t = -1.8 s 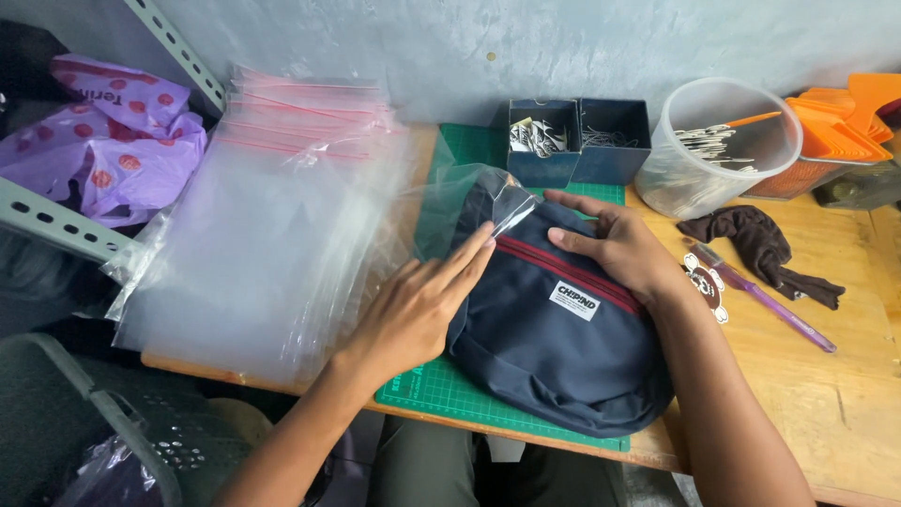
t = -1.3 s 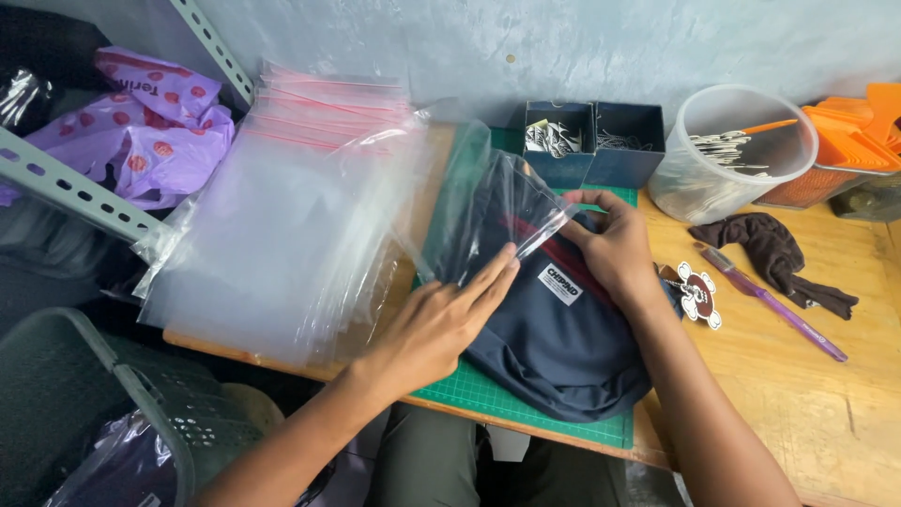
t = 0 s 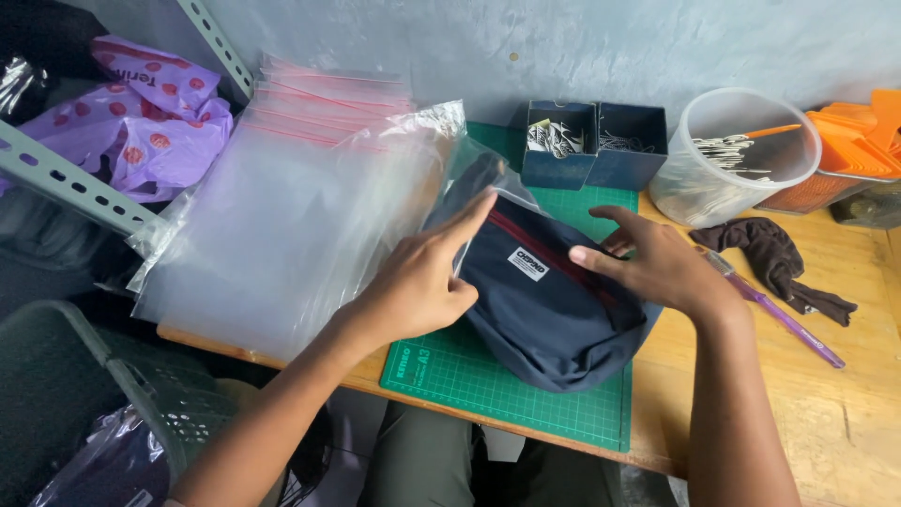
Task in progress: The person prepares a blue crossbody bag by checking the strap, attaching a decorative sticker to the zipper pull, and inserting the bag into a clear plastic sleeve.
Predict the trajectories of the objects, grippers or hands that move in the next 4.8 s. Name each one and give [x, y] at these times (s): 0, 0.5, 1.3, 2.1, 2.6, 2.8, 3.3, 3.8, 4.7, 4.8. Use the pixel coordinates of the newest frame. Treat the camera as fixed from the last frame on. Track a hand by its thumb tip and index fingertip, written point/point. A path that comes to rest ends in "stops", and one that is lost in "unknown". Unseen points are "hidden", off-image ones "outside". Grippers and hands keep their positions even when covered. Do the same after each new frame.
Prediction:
navy blue crossbody bag with skull tag: [538, 282] [509, 255] [482, 224] [450, 225] [442, 228] [443, 232] [445, 225] [455, 225] stops
clear plastic zip sleeve: [429, 190] [390, 187] [392, 225] [424, 230] [427, 229] [434, 231] [450, 228] [466, 229] stops
left hand: [456, 283]/[499, 187] [443, 256]/[469, 147] [460, 283]/[494, 175] [494, 302]/[541, 197] [506, 288]/[547, 189] [501, 300]/[549, 207] [530, 322]/[587, 239] [586, 330]/[618, 256] [553, 282]/[555, 245] [555, 281]/[556, 244]
right hand: [574, 258]/[593, 219] [596, 337]/[585, 202] [578, 213]/[574, 212] [559, 200]/[551, 186] [544, 244]/[530, 210] [555, 234]/[536, 202] [534, 223]/[530, 236] [545, 216]/[547, 241] [576, 263]/[582, 273] [585, 263]/[588, 279]

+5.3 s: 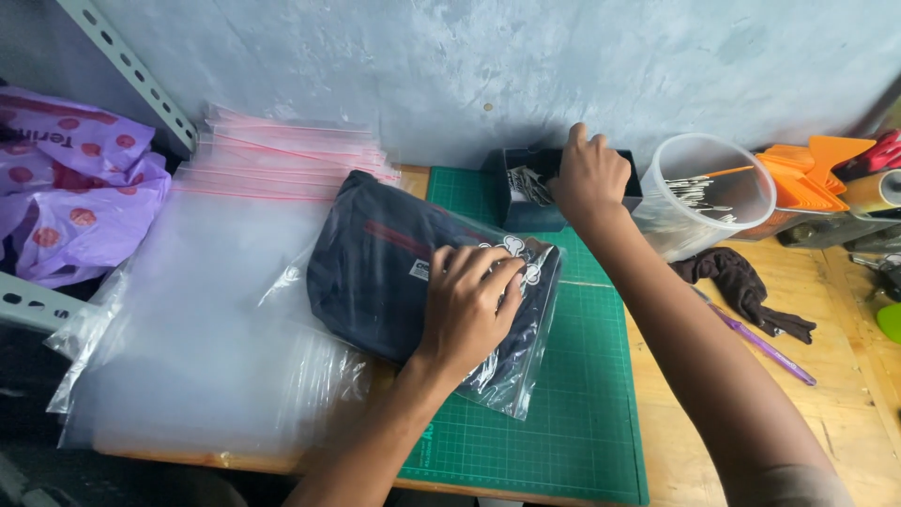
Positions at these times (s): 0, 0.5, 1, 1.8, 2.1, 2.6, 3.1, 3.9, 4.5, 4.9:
clear plastic zip sleeve: [432, 284] [432, 284] [432, 284] [438, 282] [443, 275] [445, 273] [445, 281] [440, 286] [446, 277] [451, 279]
small square black-and-white sticker: hidden hidden [546, 225] [561, 305] [543, 302] [500, 295] [476, 304] hidden hidden hidden
left hand: [517, 274]/[524, 263] [516, 279]/[520, 265] [521, 274]/[515, 229] [539, 335]/[520, 332] [547, 300]/[539, 310] [529, 269]/[527, 278] [587, 335]/[594, 338] [557, 318]/[553, 246] [546, 295]/[523, 224] [553, 330]/[564, 274]
right hand: [559, 179]/[577, 153] [581, 161]/[583, 162] [560, 245]/[559, 213] [573, 296]/[570, 298] [535, 286]/[533, 284] [570, 254]/[566, 253] [540, 273]/[556, 278] [536, 268]/[540, 266] [536, 269]/[545, 290] [549, 266]/[545, 273]

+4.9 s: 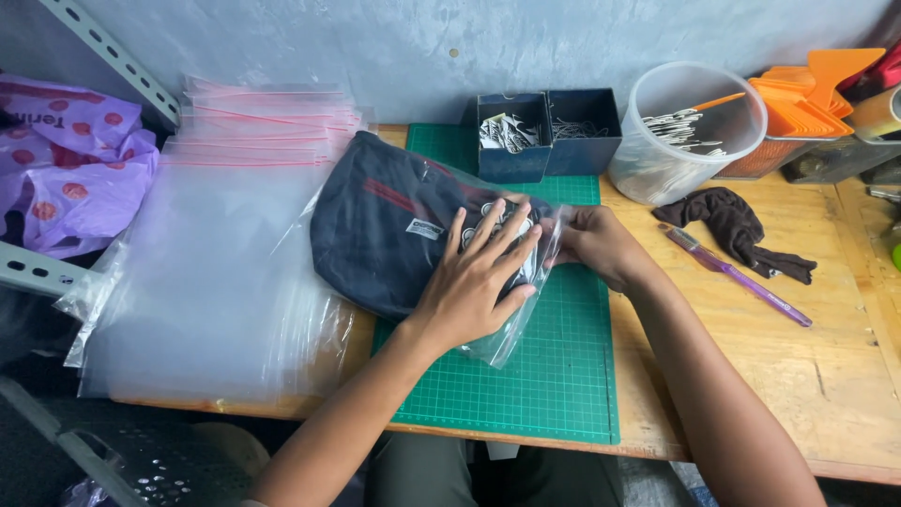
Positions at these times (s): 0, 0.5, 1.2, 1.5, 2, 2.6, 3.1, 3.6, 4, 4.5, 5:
navy blue crossbody bag with skull tag: [425, 234] [426, 244] stops
right hand: [535, 224]/[532, 231] [556, 202]/[552, 225] [567, 204]/[565, 209] [573, 205]/[567, 217] [563, 211]/[565, 222] [558, 210]/[561, 214] [554, 216]/[556, 225] [559, 204]/[555, 207] [555, 219]/[560, 232] [557, 234]/[560, 245] [556, 232]/[564, 250]

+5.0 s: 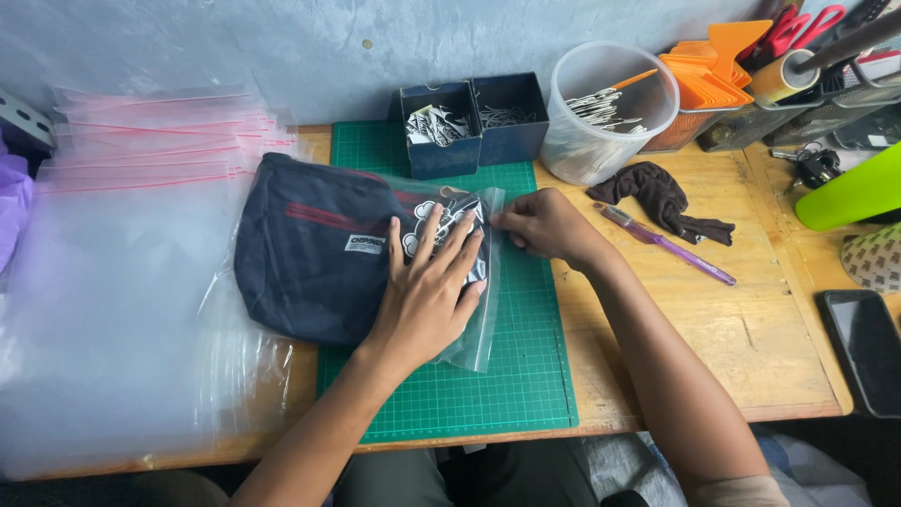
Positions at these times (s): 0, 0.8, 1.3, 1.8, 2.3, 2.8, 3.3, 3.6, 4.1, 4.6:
navy blue crossbody bag with skull tag: [363, 252] [364, 254] [371, 295] [365, 294] [367, 290] stops
clear plastic zip sleeve: [373, 258] [376, 260] [383, 295] [377, 293] [378, 290] stops
left hand: [480, 285]/[480, 236] [476, 251]/[461, 193] [475, 196]/[446, 219] [462, 193]/[451, 206] [464, 190]/[449, 193] [473, 191]/[460, 186] [479, 191]/[464, 184] [477, 191]/[464, 188] [481, 189]/[472, 188] [480, 188]/[471, 190]
right hand: [497, 220]/[508, 237] [499, 215]/[498, 219] [490, 216]/[489, 220] [481, 228]/[484, 222] [492, 229]/[487, 227] [495, 230]/[491, 227] [495, 223]/[493, 229] [496, 221]/[494, 229] [498, 200]/[500, 202] [492, 198]/[495, 206]

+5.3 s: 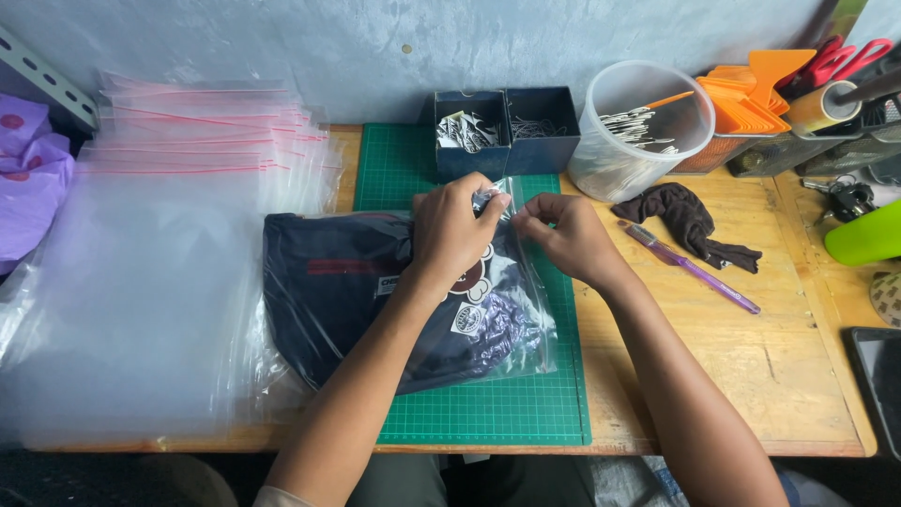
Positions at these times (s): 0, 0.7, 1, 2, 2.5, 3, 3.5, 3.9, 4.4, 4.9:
navy blue crossbody bag with skull tag: [391, 296] [385, 293] [383, 293] [374, 292] stops
clear plastic zip sleeve: [403, 296] [397, 292] [394, 290] [385, 289] stops
small square black-and-white sticker: [469, 318] [464, 314] [463, 310] [456, 310] stops
left hand: [502, 193]/[494, 198] [495, 186]/[485, 187] [491, 181]/[480, 182] [500, 239]/[466, 190] [503, 231]/[467, 170] [494, 224]/[470, 170] [493, 213]/[469, 180] [497, 200]/[474, 188] [488, 185]/[469, 186] [486, 186]/[470, 185]
right hand: [519, 221]/[516, 226] [516, 230]/[511, 235] [514, 237]/[510, 241] [509, 244]/[507, 248] [505, 249]/[504, 247] [504, 246]/[503, 246] [508, 235]/[506, 241] [505, 237]/[504, 242] [511, 244]/[508, 248] [506, 235]/[504, 241]

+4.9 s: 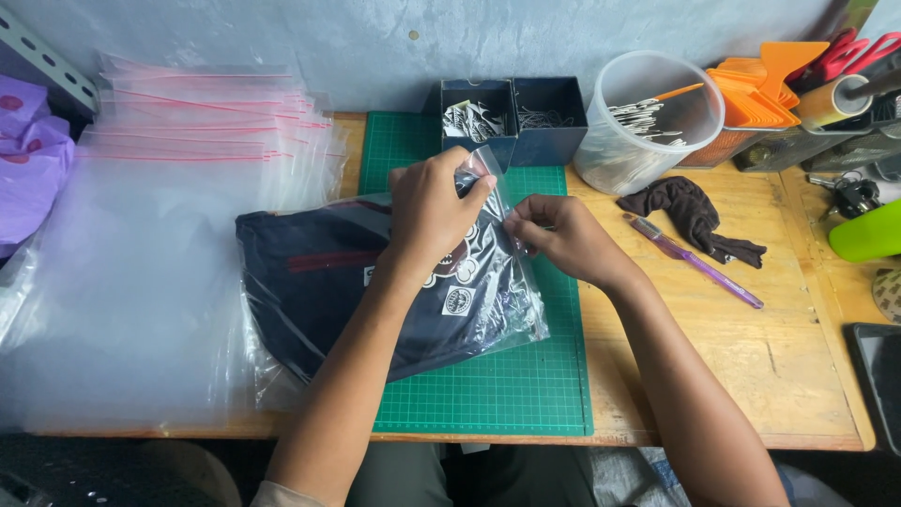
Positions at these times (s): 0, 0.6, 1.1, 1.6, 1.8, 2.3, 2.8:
left hand: [492, 177]/[475, 175] [493, 175]/[484, 173] [474, 152]/[457, 150] stops
right hand: [510, 227]/[508, 233] [516, 261]/[517, 263] [513, 294]/[515, 289] [521, 270]/[519, 273] [520, 273]/[520, 279] [522, 286]/[524, 293] [517, 289]/[517, 290]

